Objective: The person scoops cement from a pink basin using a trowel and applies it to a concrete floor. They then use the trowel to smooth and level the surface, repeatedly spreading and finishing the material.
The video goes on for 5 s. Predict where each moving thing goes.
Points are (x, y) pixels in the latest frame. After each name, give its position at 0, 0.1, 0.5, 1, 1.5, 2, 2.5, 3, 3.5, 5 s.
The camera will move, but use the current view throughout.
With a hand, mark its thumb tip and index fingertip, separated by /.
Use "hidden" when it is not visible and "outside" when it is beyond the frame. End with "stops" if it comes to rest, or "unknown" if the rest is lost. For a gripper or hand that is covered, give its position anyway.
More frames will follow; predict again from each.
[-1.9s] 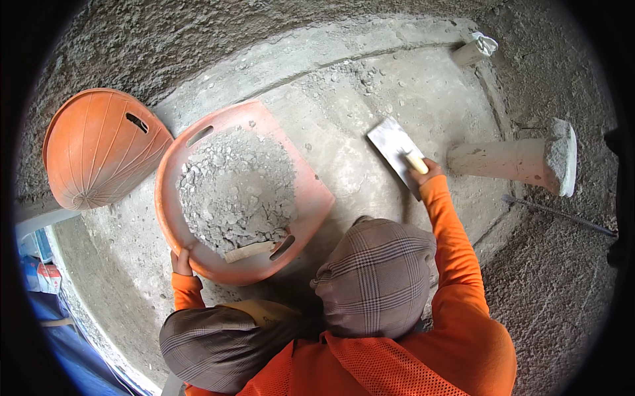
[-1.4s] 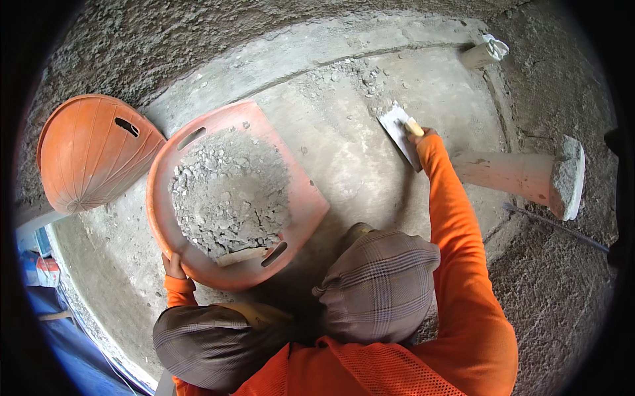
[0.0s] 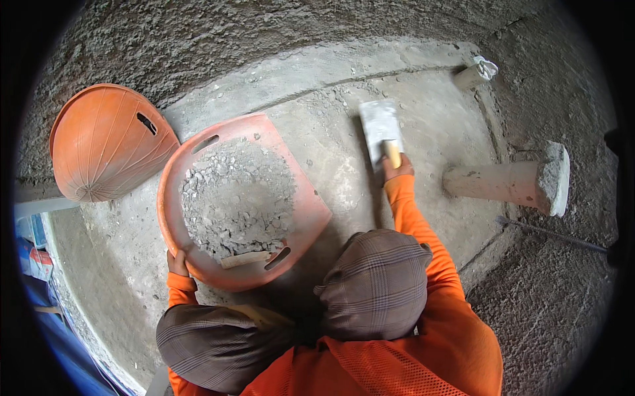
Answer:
steel trowel with wooden handle: (383, 137) (427, 148) (409, 127) (380, 107) (384, 109) (361, 111) (387, 200) (344, 130) (321, 142) (300, 148)
right hand: (386, 160)/(393, 158) (419, 157)/(425, 160) (406, 132)/(412, 136) (374, 125)/(383, 121) (383, 111)/(388, 116) (363, 133)/(374, 129) (402, 199)/(402, 214) (344, 112)/(353, 126) (324, 151)/(335, 157) (309, 171)/(321, 167)

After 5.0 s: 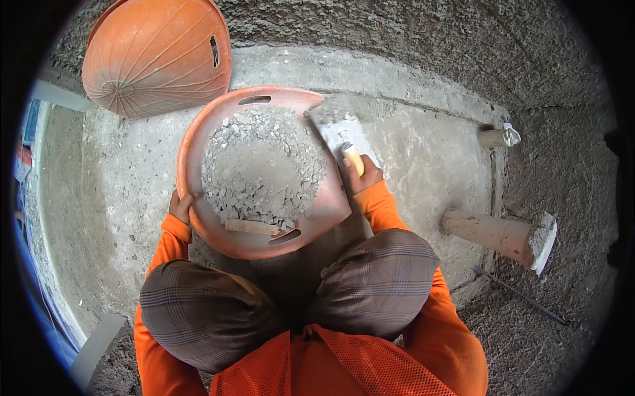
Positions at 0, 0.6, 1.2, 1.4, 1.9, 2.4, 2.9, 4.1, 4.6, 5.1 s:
steel trowel with wooden handle: (344, 142) (346, 149) (374, 133) (354, 138) (389, 148) (387, 156) (385, 137) (403, 134) (401, 134) (331, 179)
pink scoop basin of cement rubble: (263, 172) (260, 173) (236, 182) stops
left hand: (191, 194)/(195, 189) (185, 209)/(190, 201) (166, 233)/(168, 223) (167, 230)/(169, 221) (167, 229)/(167, 219) (174, 223)/(176, 220) (178, 223)/(181, 217) (169, 226)/(174, 216) stops
right hand: (347, 164)/(355, 166) (366, 137)/(361, 157) (392, 126)/(382, 143) (378, 130)/(370, 148) (412, 147)/(401, 162) (394, 152)/(394, 168) (390, 134)/(386, 146) (411, 127)/(411, 141) (409, 133)/(404, 142) (344, 198)/(353, 189)

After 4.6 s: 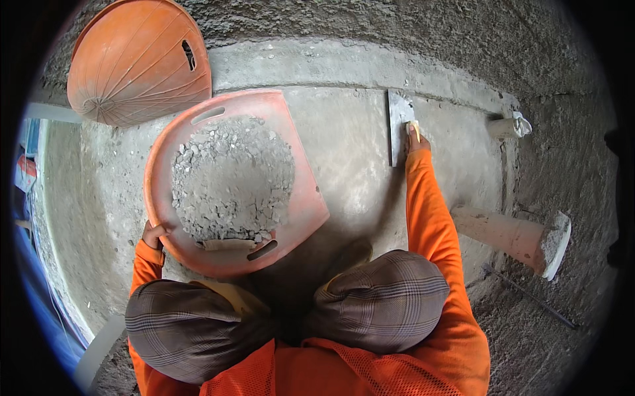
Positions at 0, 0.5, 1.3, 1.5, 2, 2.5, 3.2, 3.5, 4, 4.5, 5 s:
steel trowel with wooden handle: (403, 126) (322, 179) (370, 126) (366, 127) (351, 156) (355, 125) (349, 150) (360, 158) (357, 163) stops
left hand: (162, 231)/(168, 220) (164, 232)/(170, 221) (165, 229)/(171, 218) (166, 229)/(172, 220) (165, 228)/(171, 222) (167, 227)/(173, 223) (172, 227)/(177, 223) (174, 227)/(178, 222) (174, 223)/(173, 218) (193, 137)/(190, 111) (182, 133)/(179, 123)
right hand: (410, 124)/(405, 135) (335, 199)/(346, 189) (372, 125)/(371, 133) (365, 128)/(365, 137) (354, 154)/(359, 165) (356, 123)/(359, 135) (352, 166)/(361, 164) (370, 186)/(378, 173) (308, 226)/(306, 231) (295, 240)/(288, 249) (304, 231)/(300, 227)

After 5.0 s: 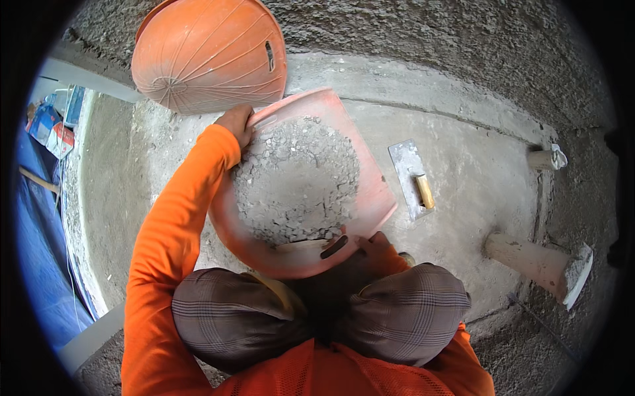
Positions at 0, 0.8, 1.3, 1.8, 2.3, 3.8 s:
steel trowel with wooden handle: (413, 180) hidden hidden hidden hidden (208, 145)
pink scoop basin of cement rubble: (300, 184) (357, 198) (399, 177) (393, 180) (397, 160) (339, 146)
left hand: (252, 129)/(250, 119) (290, 271)/(291, 270) (314, 210)/(313, 191) (314, 206)/(299, 176) (293, 221)/(285, 200) (243, 300)/(226, 297)
right hand: (357, 238)/(353, 235) (393, 147)/(409, 147) (454, 175)/(462, 179) (459, 189)/(457, 185) (447, 173)/(446, 173) (208, 165)/(205, 159)

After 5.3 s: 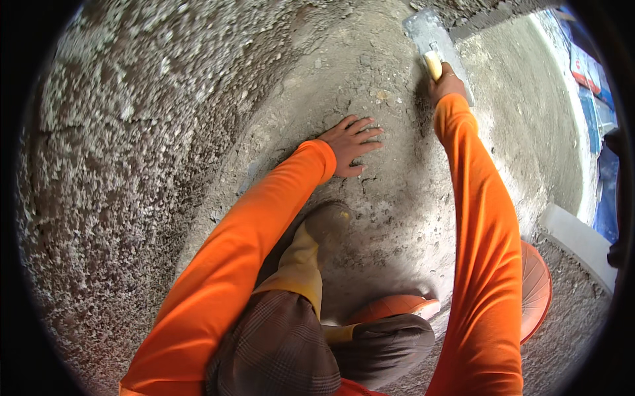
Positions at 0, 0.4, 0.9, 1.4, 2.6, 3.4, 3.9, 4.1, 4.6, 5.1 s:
steel trowel with wooden handle: (437, 55) (437, 53) (404, 62) (398, 68) (299, 106) (311, 99) (317, 85) (335, 81) (302, 84) (320, 86)
left hand: (362, 166)/(380, 145) (277, 159)/(278, 135) (282, 172)/(280, 141) (283, 173)/(281, 138) (280, 174)/(271, 143) (283, 180)/(269, 153) (283, 179)/(267, 153) (283, 179)/(269, 149) (283, 180)/(269, 140) (283, 180)/(266, 133)
right hand: (434, 83)/(441, 73) (437, 84)/(442, 72) (409, 95)/(412, 81) (396, 103)/(398, 87) (311, 118)/(306, 123) (326, 102)/(318, 113) (317, 92)/(318, 102) (324, 92)/(323, 102) (310, 91)/(312, 101) (322, 96)/(322, 105)

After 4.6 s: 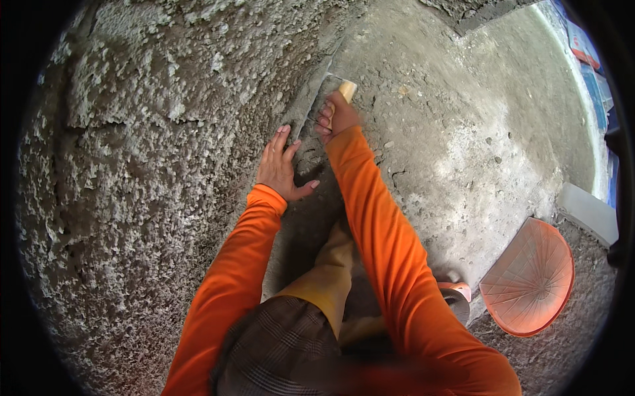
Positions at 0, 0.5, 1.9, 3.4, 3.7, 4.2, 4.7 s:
steel trowel with wooden handle: (325, 84) (342, 85) (327, 82) (379, 64) (384, 73) (405, 178) (423, 189)
left hand: (315, 180)/(298, 142) (314, 180)/(295, 135) (315, 181)/(285, 131) (314, 181)/(290, 133) (314, 181)/(290, 130) (314, 177)/(293, 127) (317, 173)/(299, 125)
right hand: (334, 91)/(336, 100) (346, 94)/(347, 104) (330, 91)/(333, 99) (369, 79)/(371, 86) (380, 89)/(384, 97) (393, 197)/(406, 181) (419, 202)/(424, 192)

